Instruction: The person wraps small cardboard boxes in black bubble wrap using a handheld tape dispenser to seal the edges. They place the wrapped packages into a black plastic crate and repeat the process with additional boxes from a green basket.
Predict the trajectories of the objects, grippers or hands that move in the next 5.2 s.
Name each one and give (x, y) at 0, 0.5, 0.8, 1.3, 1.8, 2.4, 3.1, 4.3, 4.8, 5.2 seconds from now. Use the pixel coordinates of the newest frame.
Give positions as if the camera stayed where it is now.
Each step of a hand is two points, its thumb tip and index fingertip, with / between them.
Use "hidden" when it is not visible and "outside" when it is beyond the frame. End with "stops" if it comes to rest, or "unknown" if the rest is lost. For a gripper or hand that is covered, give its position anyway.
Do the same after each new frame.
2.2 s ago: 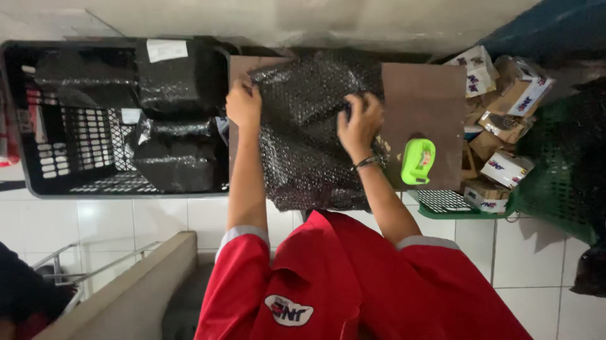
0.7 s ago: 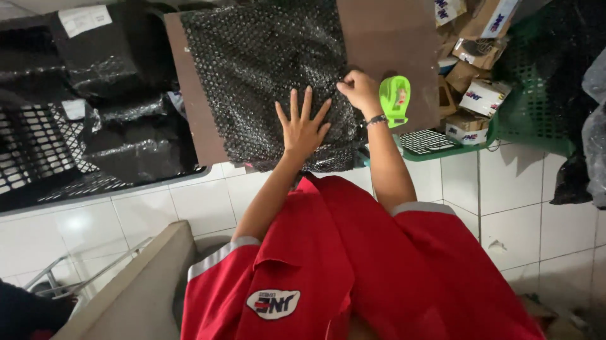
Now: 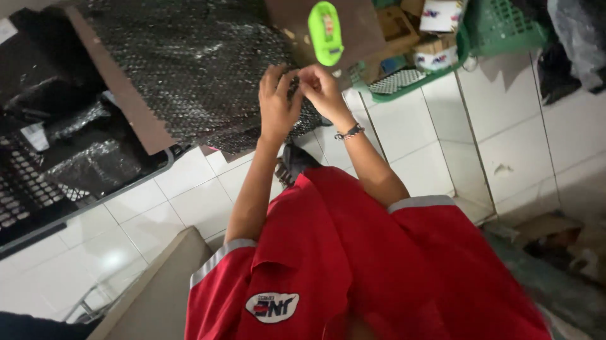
black bubble wrap sheet: (201, 71) (235, 63) (235, 63) (235, 63) (235, 63) (235, 63) (235, 63) (235, 63) (235, 63) (263, 69)
brown cardboard box with blue print: hidden hidden hidden hidden hidden outside (465, 32) (267, 53) (279, 52) (259, 46)
left hand: (299, 92)/(294, 72) (407, 109)/(412, 94) (441, 98)/(442, 87) (424, 85)/(422, 80) (424, 55)/(420, 49) (424, 22)/(419, 17) (448, 36)/(431, 19) (263, 85)/(242, 99) (281, 80)/(237, 108) (272, 71)/(269, 58)
right hand: (302, 86)/(302, 77) (415, 99)/(413, 92) (447, 92)/(447, 83) (438, 73)/(459, 64) (437, 17)/outside outside (521, 36)/(530, 12) (305, 41)/(296, 39) (316, 22)/(307, 23) outside

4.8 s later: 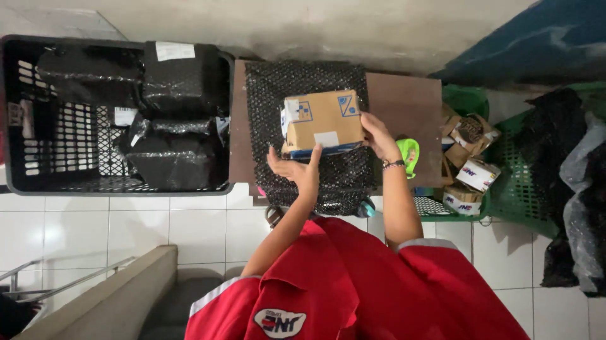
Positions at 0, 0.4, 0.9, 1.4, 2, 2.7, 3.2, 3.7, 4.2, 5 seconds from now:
black bubble wrap sheet: (308, 135) (303, 125) (303, 127) (303, 135) (304, 136) (301, 125) (300, 120) (299, 112) (307, 111) (305, 114)
brown cardboard box with blue print: (323, 122) (316, 111) (315, 119) (319, 127) (311, 137) (302, 122) (303, 122) hidden hidden hidden
left hand: (319, 147)/(271, 150) (318, 139)/(322, 130) (322, 150)/(328, 130) (318, 161)/(332, 146) (318, 175)/(319, 152) (314, 162)/(311, 135) (311, 162)/(310, 137) (301, 179)/(310, 144) (305, 166)/(307, 153) (304, 179)/(308, 160)
right hand: (364, 117)/(356, 114) (346, 81)/(357, 75) (344, 75)/(345, 72) (333, 112)/(329, 90) (328, 130)/(325, 110) (318, 111)/(321, 91) (321, 115)/(317, 92) (324, 99)/(315, 95) (318, 113)/(317, 114) (325, 129)/(322, 127)

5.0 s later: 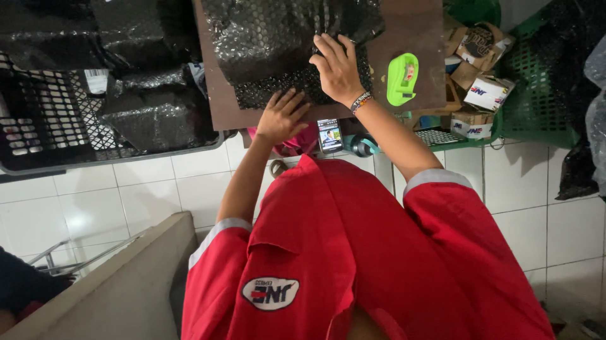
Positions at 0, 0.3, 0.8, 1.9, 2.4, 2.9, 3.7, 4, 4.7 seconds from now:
black bubble wrap sheet: (294, 45) (295, 43) (291, 33) (301, 29) (301, 41) (330, 39) (326, 37) (320, 39) (313, 56)
left hand: (306, 125)/(307, 103) (308, 131)/(308, 104) (301, 92)/(305, 89) (302, 24)/outside (293, 63)/outside (315, 110)/(282, 61) (317, 66)/(305, 62) (311, 53)/outside (302, 55)/outside
right hand: (320, 61)/(316, 60) (321, 60)/(316, 57) (317, 70)/(313, 52) (322, 95)/(333, 79) (329, 73)/(341, 58) (346, 89)/(377, 37) (356, 54)/(361, 45) (350, 54)/(366, 25) (345, 52)/(334, 12)

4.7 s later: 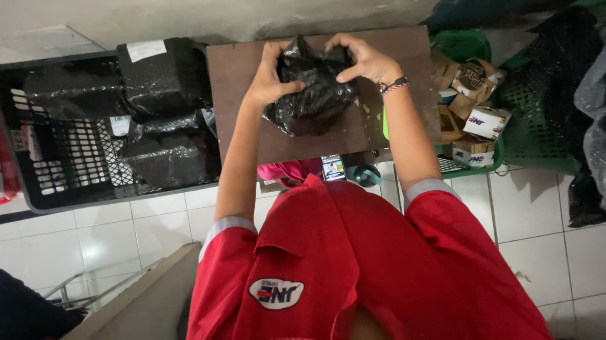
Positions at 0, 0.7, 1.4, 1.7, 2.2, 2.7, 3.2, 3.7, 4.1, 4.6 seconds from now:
black bubble wrap sheet: (312, 87) (324, 76) (350, 87) (356, 83) (348, 87) (350, 90) (350, 89) (350, 88) (349, 88) (352, 96)
left hand: (303, 87)/(291, 42) (322, 110)/(305, 70) (353, 120)/(341, 89) (355, 118)/(344, 87) (352, 119)/(334, 91) (353, 119)/(336, 91) (352, 119)/(335, 91) (352, 119)/(335, 91) (352, 120)/(336, 92) (358, 123)/(338, 93)
right hand: (340, 82)/(328, 51) (344, 65)/(344, 58) (411, 109)/(410, 102) (401, 108)/(400, 110) (393, 113)/(394, 116) (394, 117)/(395, 119) (395, 114)/(398, 113) (394, 128)/(421, 116) (394, 126)/(410, 119) (379, 139)/(385, 131)

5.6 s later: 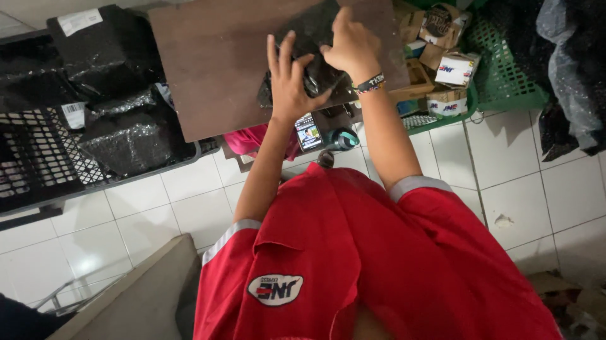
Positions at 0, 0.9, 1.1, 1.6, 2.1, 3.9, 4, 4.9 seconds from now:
black bubble wrap sheet: (311, 52) (305, 55) (313, 73) (312, 60) (306, 59) (303, 58) (307, 50) (305, 43)
brown cardboard box with blue print: hidden hidden (310, 89) (302, 76) (297, 75) (306, 62) (304, 56) hidden
left hand: (327, 83)/(307, 55) (274, 66)/(259, 48) (266, 72)/(253, 47) (292, 122)/(279, 69) (308, 124)/(271, 48) (302, 113)/(271, 57) (302, 112)/(270, 58) (300, 85)/(291, 76)
right hand: (324, 47)/(345, 20) (367, 47)/(354, 50) (377, 44)/(358, 36) (349, 78)/(357, 37) (343, 50)/(341, 15) unknown

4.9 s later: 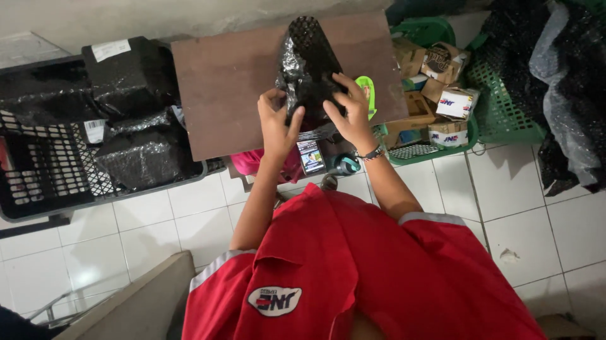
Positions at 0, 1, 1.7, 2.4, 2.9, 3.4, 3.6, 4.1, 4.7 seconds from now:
black bubble wrap sheet: (309, 74) (307, 88) (303, 97) (307, 82) (320, 89) (330, 88) stops
left hand: (303, 110)/(296, 102) (297, 100)/(272, 55) (290, 95)/(280, 86) (311, 117)/(300, 89) (326, 124)/(311, 98) (335, 122)/(322, 95) stops
right hand: (326, 105)/(331, 98) (303, 67)/(298, 47) (314, 100)/(309, 98) (324, 83)/(322, 85) (372, 101)/(373, 98) (368, 108)/(368, 110) (367, 109)/(367, 112) (370, 110)/(372, 110) (368, 119)/(393, 104)

